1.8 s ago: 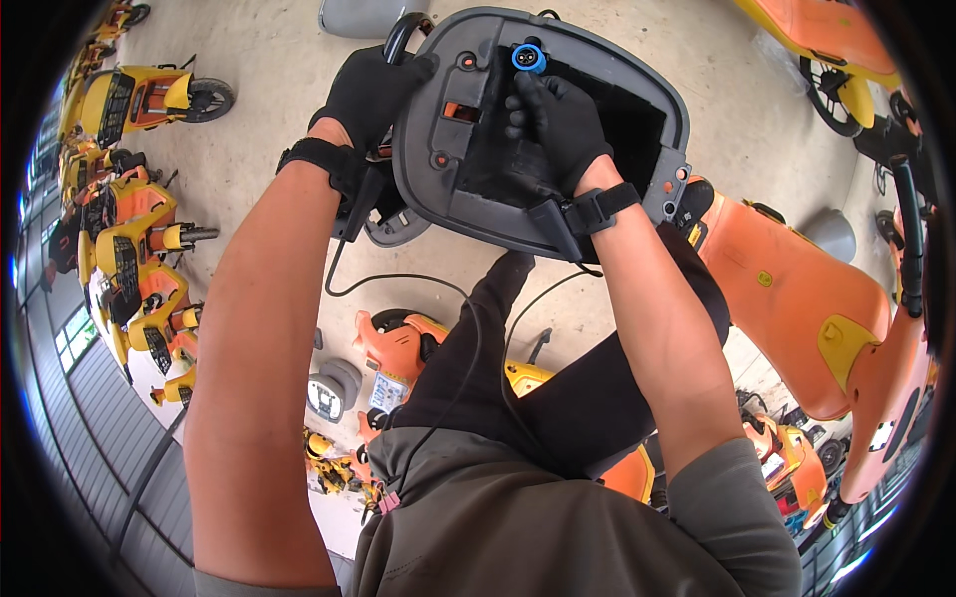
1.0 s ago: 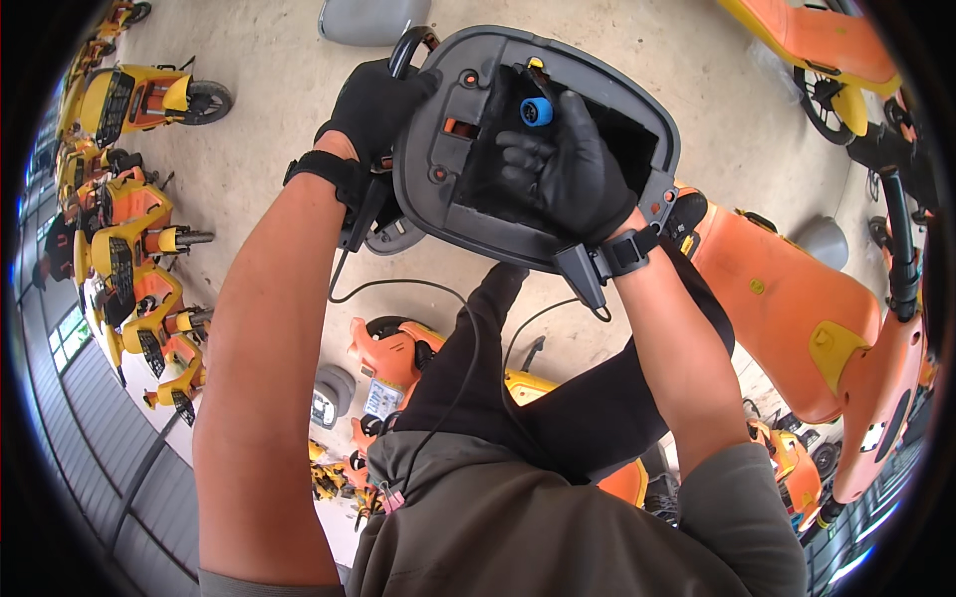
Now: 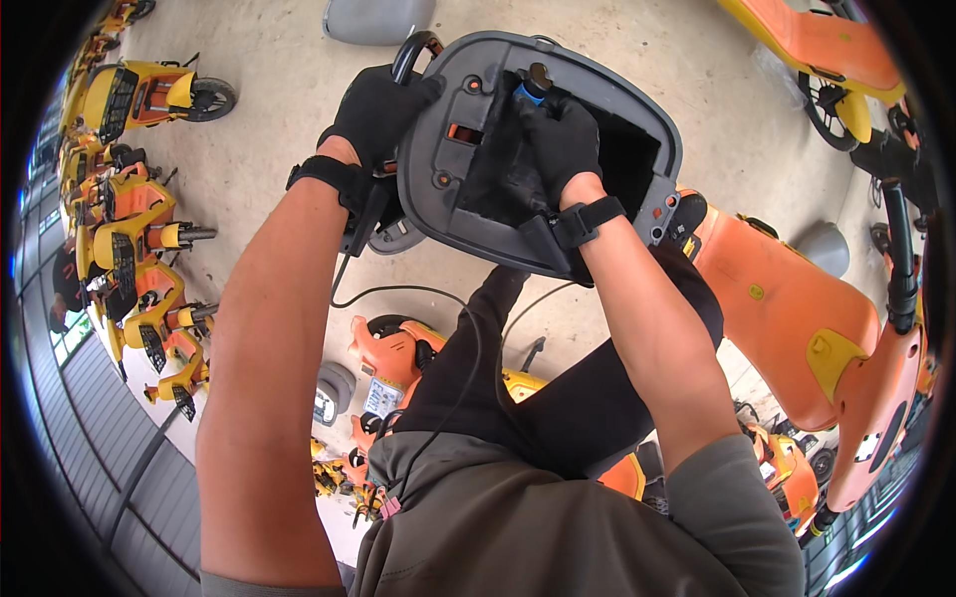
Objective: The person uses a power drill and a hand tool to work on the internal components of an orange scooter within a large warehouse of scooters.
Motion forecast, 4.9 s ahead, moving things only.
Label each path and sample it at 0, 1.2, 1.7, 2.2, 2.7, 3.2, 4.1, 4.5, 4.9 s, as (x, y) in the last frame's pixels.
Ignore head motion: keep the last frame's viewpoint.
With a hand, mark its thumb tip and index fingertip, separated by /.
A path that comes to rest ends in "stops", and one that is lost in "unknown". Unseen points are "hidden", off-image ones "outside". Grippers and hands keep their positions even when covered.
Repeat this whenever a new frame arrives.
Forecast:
blue battery connector with cable: (532, 93) (526, 79) (529, 109) (516, 107) (524, 95) (527, 83) (515, 80) (521, 91) (539, 156)
right hand: (522, 105)/(537, 115) (535, 85)/(514, 99) (511, 160)/(522, 172) (532, 98)/(510, 109) (517, 113)/(518, 108) (522, 98)/(517, 113) (532, 83)/(508, 91) (544, 98)/(510, 102) (517, 192)/(502, 205)

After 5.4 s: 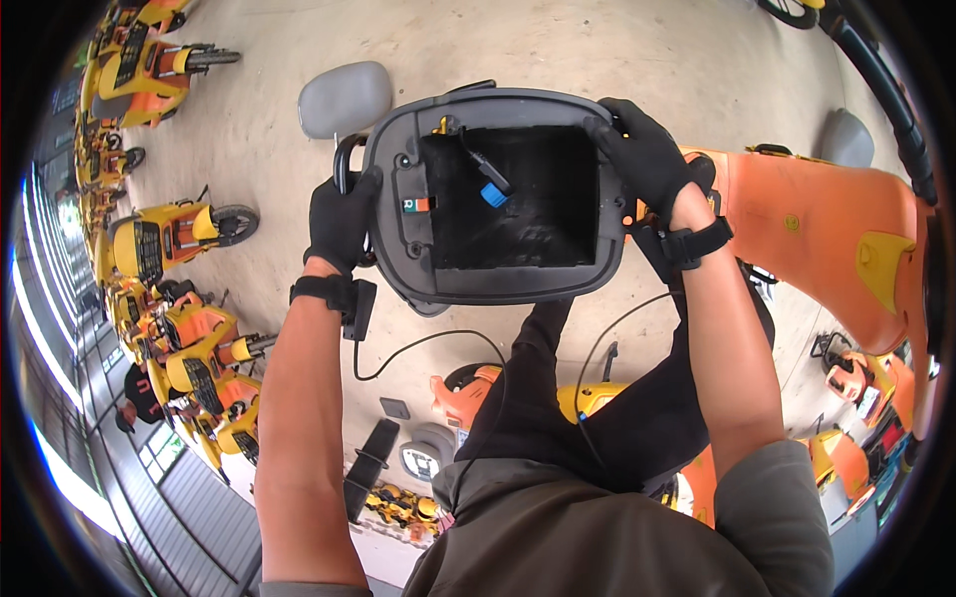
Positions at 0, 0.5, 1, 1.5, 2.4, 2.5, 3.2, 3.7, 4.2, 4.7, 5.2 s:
gray plastic seat compartment tub: (497, 197) (497, 206) (498, 198) (500, 197) (522, 185) (522, 185) (522, 185) (515, 185) stops
left hand: (375, 175)/(373, 189) (371, 167)/(370, 197) (372, 165)/(370, 196) (370, 165)/(370, 199) (359, 169)/(359, 185) (357, 169)/(358, 186) (364, 169)/(365, 191) stops
right hand: (590, 121)/(599, 110) (600, 153)/(593, 130) (629, 140)/(622, 125) (613, 144)/(617, 148) (637, 119)/(643, 115) (636, 119)/(642, 116) (633, 128)/(634, 128) (613, 138)/(618, 137) (604, 142)/(610, 138) stops

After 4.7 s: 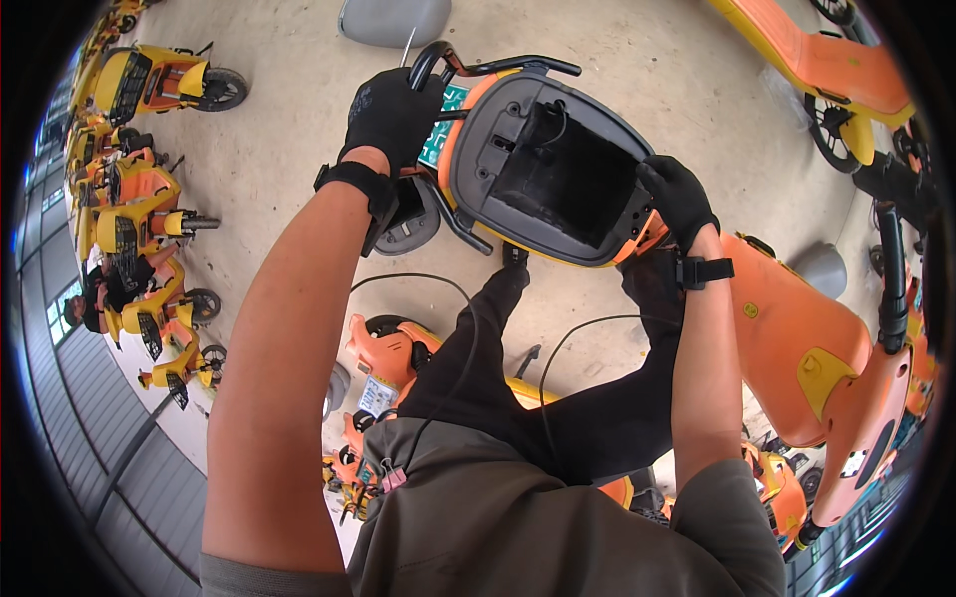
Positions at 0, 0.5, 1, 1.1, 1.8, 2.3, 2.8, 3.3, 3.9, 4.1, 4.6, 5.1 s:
right hand: (641, 168)/(642, 167) (642, 170)/(644, 167) (646, 171)/(648, 170) (647, 171)/(650, 172) (645, 176)/(665, 172) (617, 198)/(635, 211) (626, 193)/(646, 192) (626, 194)/(635, 193) (620, 195)/(630, 203) stops

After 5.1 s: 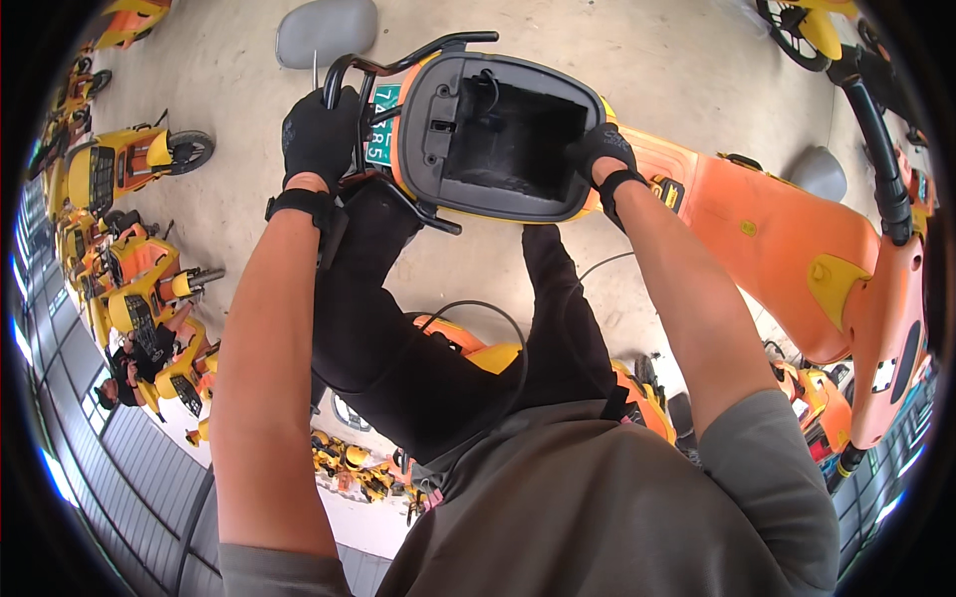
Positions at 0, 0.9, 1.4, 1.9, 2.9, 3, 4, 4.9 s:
gray plastic seat compartment tub: (502, 136) (502, 140) (503, 139) (502, 140) (517, 127) (517, 127) (541, 133) (521, 128)
screwdriver with thin metal shaft: (315, 70) (391, 98) (386, 83) (384, 67) (375, 17) (372, 19) hidden hidden
left hand: (355, 87)/(341, 115) (441, 139)/(396, 105) (433, 119)/(401, 99) (414, 119)/(403, 101) (425, 48)/(426, 54) (426, 48)/(426, 57) (489, 78)/(493, 77) (469, 74)/(486, 63)
right hand: (575, 147)/(588, 144) (577, 149)/(594, 146) (577, 148)/(594, 143) (582, 152)/(611, 148) (625, 155)/(638, 150) (626, 156)/(638, 150) (629, 128)/(643, 114) (552, 94)/(522, 111)

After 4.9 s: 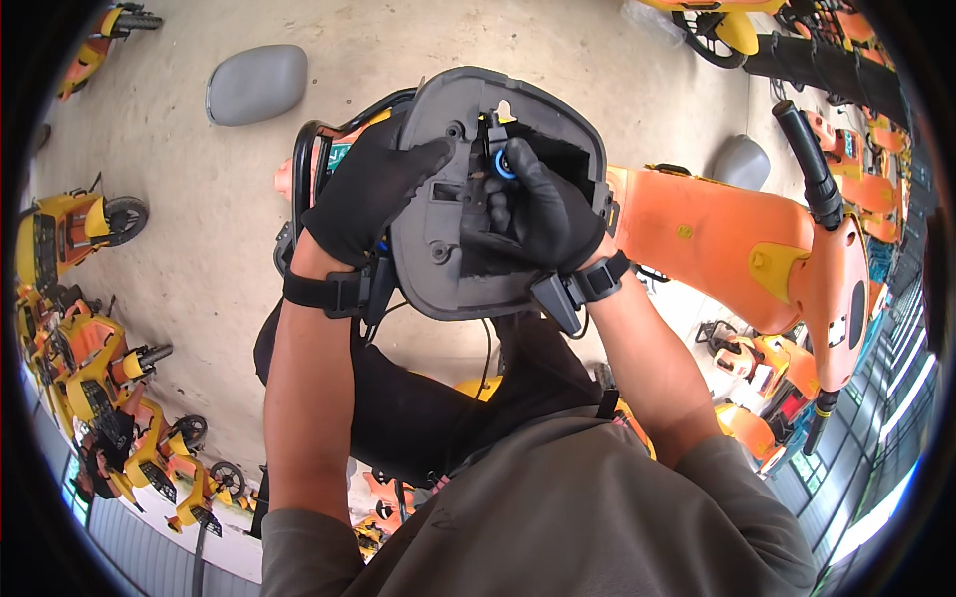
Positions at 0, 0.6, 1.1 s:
blue battery connector with cable: (505, 163) (495, 127) (493, 119)
right hand: (518, 151)/(489, 169) (490, 147)/(497, 138) (492, 140)/(503, 134)

